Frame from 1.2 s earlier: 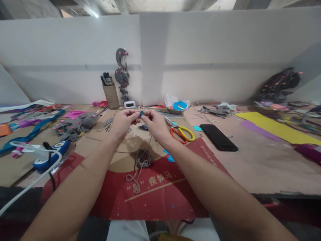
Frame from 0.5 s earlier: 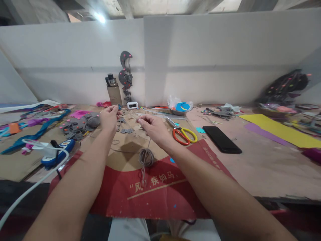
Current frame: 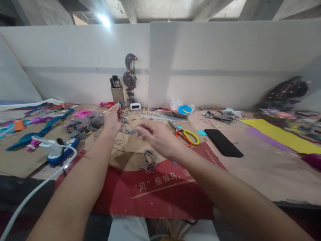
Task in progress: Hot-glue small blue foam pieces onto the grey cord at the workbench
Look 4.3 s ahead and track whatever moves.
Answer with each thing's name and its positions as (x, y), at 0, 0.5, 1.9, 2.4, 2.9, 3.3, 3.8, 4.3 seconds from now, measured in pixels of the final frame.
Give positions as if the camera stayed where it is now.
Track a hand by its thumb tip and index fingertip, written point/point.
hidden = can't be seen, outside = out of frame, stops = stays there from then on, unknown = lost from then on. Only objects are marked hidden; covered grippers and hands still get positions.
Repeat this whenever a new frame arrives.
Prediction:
blue hot glue gun: hidden (158, 130) (160, 114) stops
small blue foam piece: (121, 105) (136, 107) (142, 112) stops
left hand: (120, 104)/(120, 105) (134, 107)/(133, 108) (142, 111)/(141, 111) stops
right hand: (139, 127)/(139, 133) (160, 135)/(161, 135) (158, 125)/(157, 120) stops

